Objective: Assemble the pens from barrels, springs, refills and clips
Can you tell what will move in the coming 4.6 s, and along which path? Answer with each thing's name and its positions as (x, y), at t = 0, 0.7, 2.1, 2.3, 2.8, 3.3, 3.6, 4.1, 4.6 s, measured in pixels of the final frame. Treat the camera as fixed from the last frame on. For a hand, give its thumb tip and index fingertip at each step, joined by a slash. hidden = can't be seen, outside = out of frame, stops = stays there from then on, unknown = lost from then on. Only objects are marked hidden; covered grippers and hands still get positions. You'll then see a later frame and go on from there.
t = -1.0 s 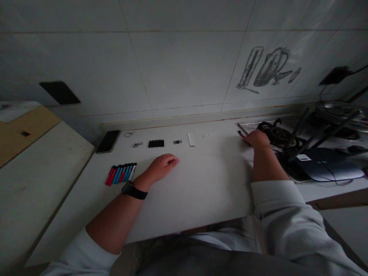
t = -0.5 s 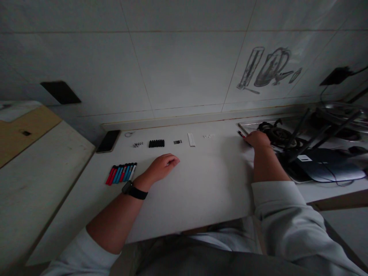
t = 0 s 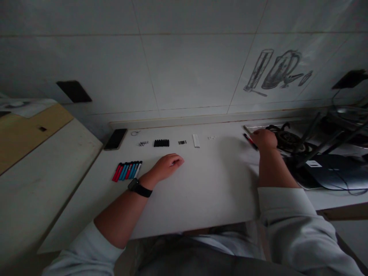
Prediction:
white pen barrel with black end: (138, 169) (138, 169) (149, 163) (169, 163) (176, 163) (178, 156) (176, 153) stops
left hand: (183, 161)/(184, 164) (183, 163)/(184, 164) (150, 164)/(148, 165) (168, 163)/(169, 164) (176, 165)/(175, 164) (180, 159)/(180, 156) (179, 155)/(179, 153) (174, 151)/(175, 150) (174, 153)/(176, 154)
right hand: (251, 135)/(252, 136) (191, 163)/(190, 164) (192, 162)/(190, 163) (192, 163)/(189, 163) (189, 162)/(186, 159) (188, 158)/(185, 157) (187, 159)/(184, 158) (190, 157)/(188, 157) (222, 138)/(221, 134)

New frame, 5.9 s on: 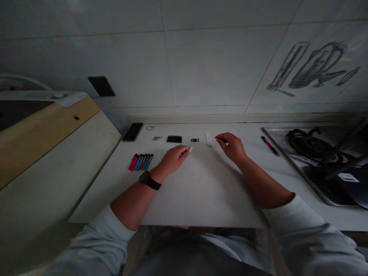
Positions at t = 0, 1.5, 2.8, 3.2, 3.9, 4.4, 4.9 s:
white pen barrel with black end: (187, 151) (199, 153) (217, 152) (227, 156) stops
left hand: (189, 153)/(192, 152) (193, 158)/(194, 156) (190, 157)/(191, 153) (166, 140)/(166, 134) (157, 144)/(159, 139) (162, 145)/(163, 145) (167, 139)/(166, 139)
right hand: (218, 140)/(216, 139) (199, 152)/(197, 151) (217, 155)/(216, 154) (218, 156)/(216, 155) (198, 145)/(196, 145) (187, 140)/(182, 140) (183, 142)/(181, 142)

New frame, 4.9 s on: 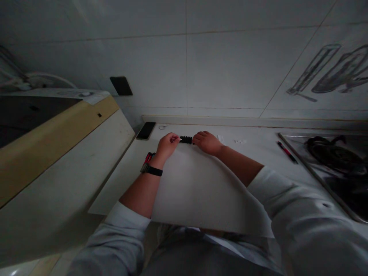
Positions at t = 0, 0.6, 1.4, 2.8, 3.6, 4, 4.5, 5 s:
silver pen tip cone: (179, 139) (199, 145) (204, 152) stops
left hand: (179, 139)/(179, 139) (198, 145)/(197, 144) (206, 155)/(203, 152) (205, 155)/(203, 155) (203, 155)/(202, 154) (203, 155)/(202, 154) (205, 153)/(204, 158) (204, 152)/(203, 159)
right hand: (195, 143)/(193, 143) (213, 150)/(214, 149) (212, 155)/(212, 152) (212, 154)/(211, 157) stops

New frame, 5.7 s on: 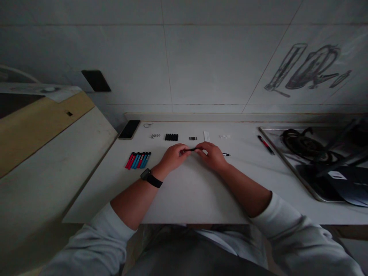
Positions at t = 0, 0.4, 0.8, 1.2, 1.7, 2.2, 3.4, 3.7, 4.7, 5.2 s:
black pen grip section: (193, 150) (189, 143) (189, 143) (188, 143) (191, 147) (192, 149) (190, 150) stops
right hand: (197, 149)/(195, 149) (201, 141)/(197, 136) (200, 146)/(197, 145) (198, 150)/(195, 150) (202, 147)/(199, 147) (199, 149)/(197, 149) (214, 144)/(209, 142) (214, 144)/(211, 144) (210, 148)/(208, 148) (210, 148)/(209, 149)

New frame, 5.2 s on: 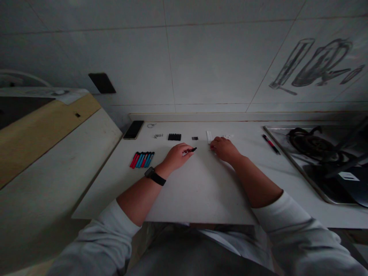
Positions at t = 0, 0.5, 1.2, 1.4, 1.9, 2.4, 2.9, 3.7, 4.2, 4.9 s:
white pen barrel with black end: (232, 154) (232, 154) (232, 154) (232, 154) (232, 154) (232, 154) (232, 154) (232, 154) (220, 154) (216, 146)
thin white pen refill: hidden (209, 144) (202, 145) (201, 145) (201, 146) (201, 147) (201, 149) (203, 149) (202, 146) (202, 146)
right hand: (214, 148)/(212, 149) (214, 145)/(211, 146) (206, 145)/(204, 145) (207, 145)/(203, 145) (206, 146)/(202, 147) (205, 147)/(201, 148) (204, 151)/(199, 148) (205, 150)/(200, 139) (220, 155)/(221, 153) (211, 146)/(210, 146)

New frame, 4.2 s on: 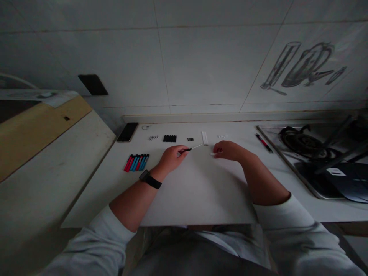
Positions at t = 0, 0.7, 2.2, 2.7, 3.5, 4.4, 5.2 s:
white pen barrel with black end: (215, 154) (211, 146) (199, 150) stops
right hand: (216, 156)/(216, 153) (207, 147)/(205, 147) (198, 152)/(197, 151) (199, 151)/(197, 150) (199, 151)/(197, 150) (199, 151)/(197, 150) (199, 154)/(197, 154)

